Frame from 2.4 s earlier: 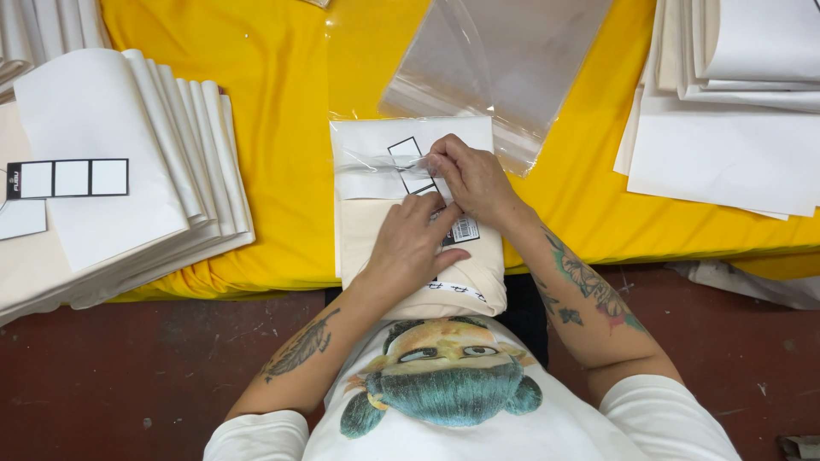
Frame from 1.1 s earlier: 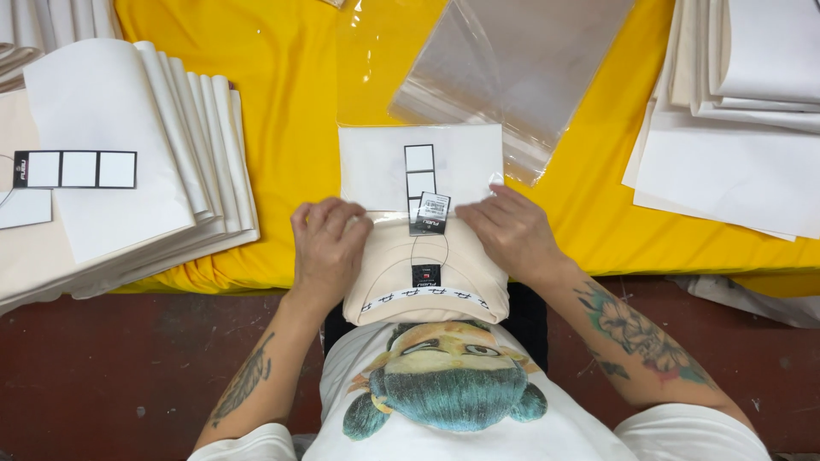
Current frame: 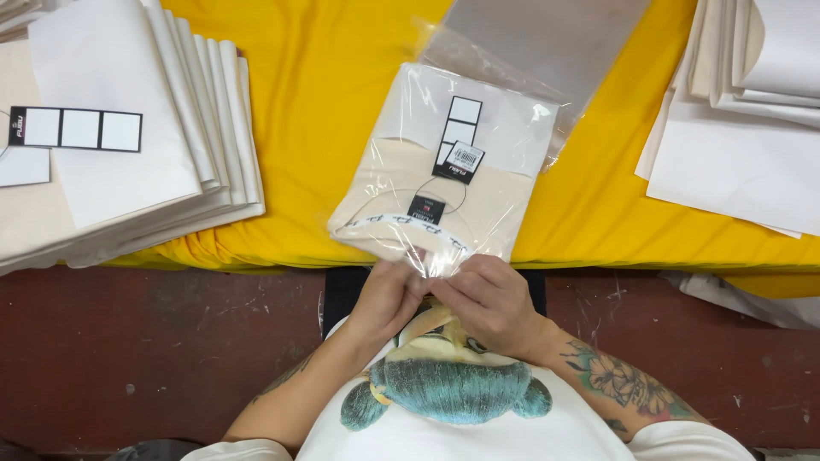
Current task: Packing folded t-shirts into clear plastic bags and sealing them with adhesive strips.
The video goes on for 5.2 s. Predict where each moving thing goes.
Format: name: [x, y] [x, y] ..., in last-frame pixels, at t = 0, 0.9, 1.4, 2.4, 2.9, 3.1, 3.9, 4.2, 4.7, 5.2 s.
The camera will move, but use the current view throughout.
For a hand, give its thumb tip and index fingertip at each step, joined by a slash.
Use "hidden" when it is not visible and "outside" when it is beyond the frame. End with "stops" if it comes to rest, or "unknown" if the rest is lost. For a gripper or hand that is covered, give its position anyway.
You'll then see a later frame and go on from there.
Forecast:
folded cream t-shirt with paper and tags: [446, 166] [521, 19] [455, 85] [421, 81] [413, 86] [412, 85] [443, 72] [435, 73] [421, 78] [413, 69]
clear plastic bag: [451, 156] [496, 56] [448, 116] [412, 102] [402, 108] [402, 106] [440, 108] [430, 115] [420, 126] [417, 117]
left hand: [425, 250]/[433, 233] [498, 123]/[500, 44] [448, 156]/[464, 131] [377, 140]/[402, 128] [375, 153]/[380, 132] [375, 156]/[375, 134] [452, 181]/[458, 138] [412, 226]/[421, 196] [364, 167]/[356, 162] [370, 191]/[373, 174]
right hand: [440, 295]/[430, 287] [398, 282]/[389, 287] [479, 239]/[538, 197] [357, 257]/[360, 237] [441, 96]/[445, 75] [457, 102]/[447, 82] [393, 307]/[376, 281] [422, 188]/[417, 137] [392, 189]/[389, 131] [371, 167]/[368, 116]

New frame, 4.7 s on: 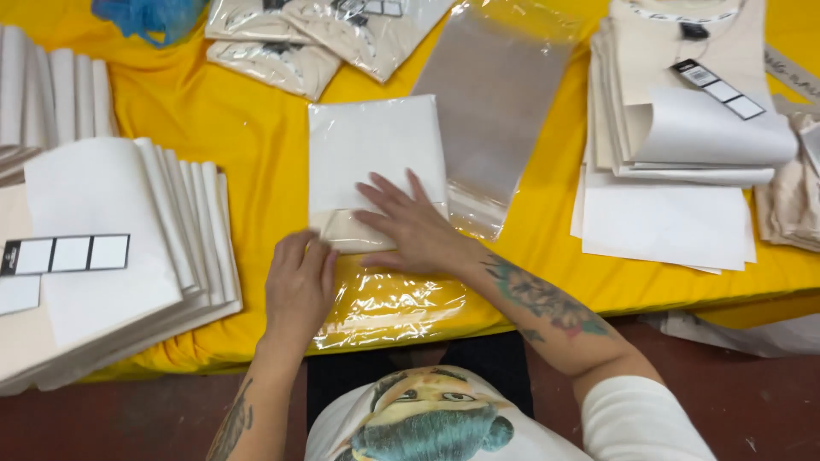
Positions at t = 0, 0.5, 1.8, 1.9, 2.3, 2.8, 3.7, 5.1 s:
folded cream t-shirt with paper and tags: [378, 173] [372, 166] [367, 178] [367, 178] [368, 179] [369, 179] [373, 169] [374, 194]
left hand: [336, 251]/[329, 247] [343, 272]/[345, 255] [372, 305]/[371, 312] [373, 303]/[372, 309] [368, 301]/[372, 306] [368, 396]/[361, 407] [410, 199]/[416, 173] [333, 315]/[344, 295]
right hand: [362, 268]/[356, 218] [343, 250]/[337, 206] [339, 245]/[330, 198] [340, 244]/[330, 199] [339, 245]/[330, 200] [342, 245]/[331, 199] [428, 292]/[426, 289] [454, 276]/[437, 267]

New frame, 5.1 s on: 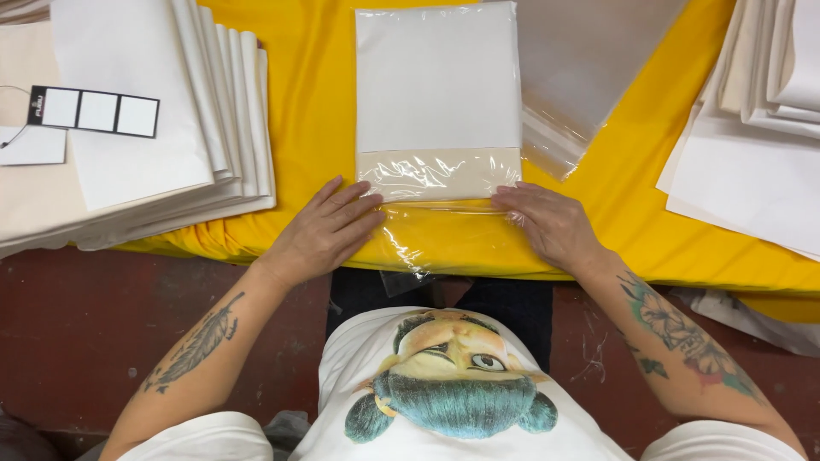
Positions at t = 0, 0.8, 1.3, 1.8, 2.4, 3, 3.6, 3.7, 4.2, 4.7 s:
folded cream t-shirt with paper and tags: [438, 102] [443, 112] [441, 114] [439, 111] [440, 108] [438, 100] [438, 102] [436, 101] [439, 119] outside
clear plastic bag: [438, 133] [444, 137] [441, 113] [440, 110] [442, 108] [439, 99] [440, 101] [438, 100] [442, 119] outside
left hand: [372, 234]/[386, 215] [403, 245]/[405, 231] [374, 186]/[381, 183] [366, 171]/[370, 168] [484, 223]/[491, 186] [473, 180]/[461, 136] [457, 171]/[452, 138] [437, 166]/[430, 133] [424, 229]/[403, 154] [309, 89]/[293, 59]
right hand: [512, 215]/[494, 201] [541, 184]/[515, 193] [535, 147]/[527, 162] [518, 132]/[522, 144] [520, 124]/[520, 144] [527, 114]/[531, 138] [464, 136]/[477, 103] [469, 134]/[487, 98] [505, 100]/[526, 76] [467, 65]/[491, 28]

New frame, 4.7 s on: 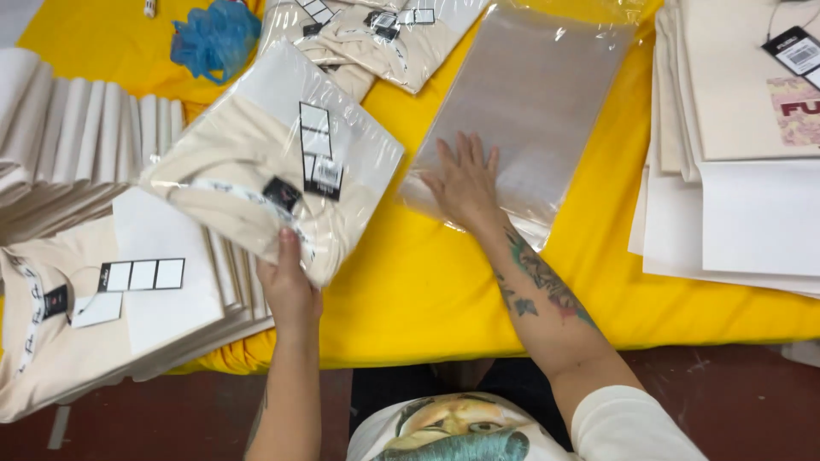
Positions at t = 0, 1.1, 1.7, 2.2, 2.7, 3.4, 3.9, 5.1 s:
folded cream t-shirt with paper and tags: [109, 288] [109, 288] [112, 295] [362, 319] [391, 324] [407, 312] stops
clear plastic bag: [523, 118] [523, 118] [523, 118] [523, 118] [523, 118] [509, 130] [520, 135] [529, 134]
left hand: [286, 229]/[276, 209] outside unknown
right hand: [424, 176]/[440, 144] [328, 245]/[321, 230] [173, 299]/[180, 252] [426, 293]/[411, 231] [486, 237]/[486, 208] [480, 204]/[481, 194] [494, 170]/[489, 174] [469, 198]/[477, 166]

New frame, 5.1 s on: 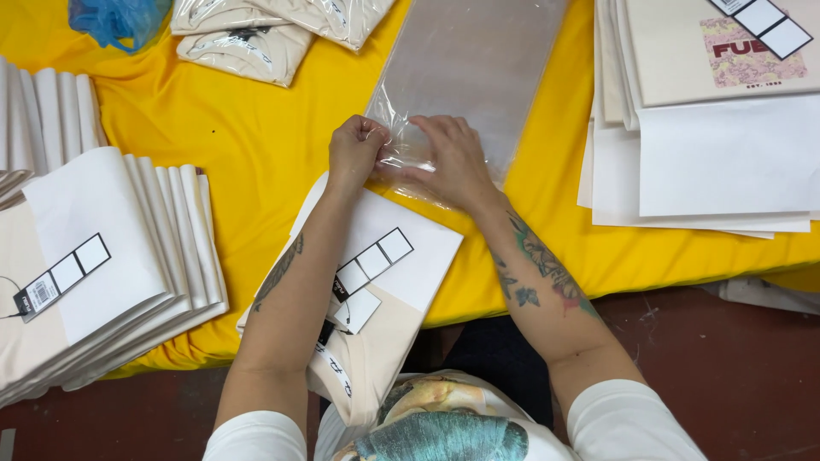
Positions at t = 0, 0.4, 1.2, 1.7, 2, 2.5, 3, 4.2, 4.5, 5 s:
folded cream t-shirt with paper and tags: [356, 292] [356, 292] [356, 292] [356, 292] [356, 292] [354, 287] [352, 289] [343, 293] [338, 289] [369, 267]
clear plastic bag: [464, 87] [463, 86] [458, 96] [438, 93] [437, 90] [432, 110] [433, 121] [429, 129] stops
left hand: [381, 129]/[382, 129] [389, 108]/[397, 122] [370, 129]/[361, 109] [327, 146]/[314, 114] [334, 154]/[320, 153] [313, 188]/[321, 188] [392, 231]/[404, 203] [404, 257]/[422, 240] [405, 261]/[424, 251] [404, 226]/[410, 224]
right hand: [408, 160]/[414, 126] [412, 155]/[410, 116] [430, 123]/[410, 118] [393, 191]/[384, 176] [420, 190]/[417, 179] [436, 256]/[470, 219] [431, 250]/[437, 221] [412, 259]/[416, 229] [405, 248]/[405, 222] [428, 219]/[452, 185]

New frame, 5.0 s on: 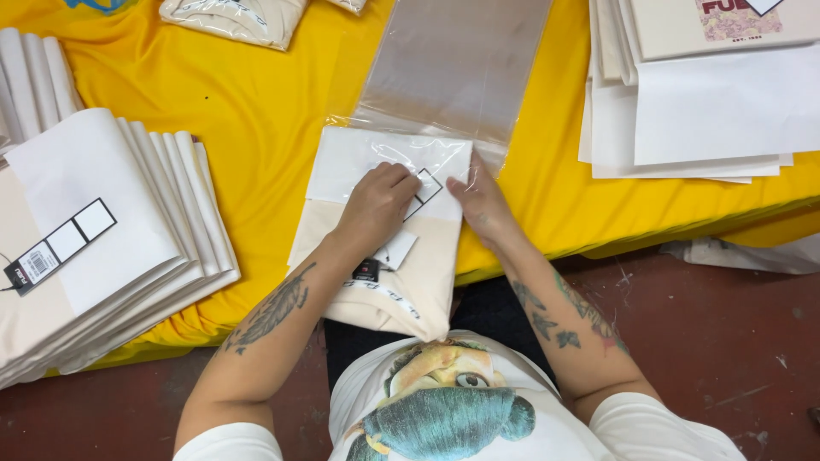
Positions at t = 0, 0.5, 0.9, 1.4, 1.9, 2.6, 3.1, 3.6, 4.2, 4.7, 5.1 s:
folded cream t-shirt with paper and tags: [382, 230] [398, 224] [407, 229] [405, 227] [408, 230] [406, 231] [393, 232] [397, 233] [405, 228] [398, 226] [398, 228]
clear plastic bag: [436, 87] [438, 86] [440, 115] [432, 111] [435, 124] [414, 185] [397, 194] [404, 188] [416, 182] [403, 184] [391, 196]
left hand: [416, 188]/[420, 186] [338, 175]/[347, 158] [340, 213]/[341, 200] [415, 257]/[411, 243] [382, 213]/[362, 210] [338, 284]/[342, 288] [380, 300]/[381, 287] [384, 256]/[372, 224] [407, 233]/[396, 234] [386, 261]/[376, 240] [395, 333]/[394, 328]
right hand: [443, 176]/[462, 144] [471, 179]/[473, 185] [453, 231]/[463, 237] [442, 205]/[447, 211] [438, 229]/[446, 234] [434, 316]/[442, 317] [421, 305]/[433, 300] [416, 314]/[423, 309] [417, 318]/[422, 313] [417, 316]/[428, 311] [411, 310]/[414, 305]

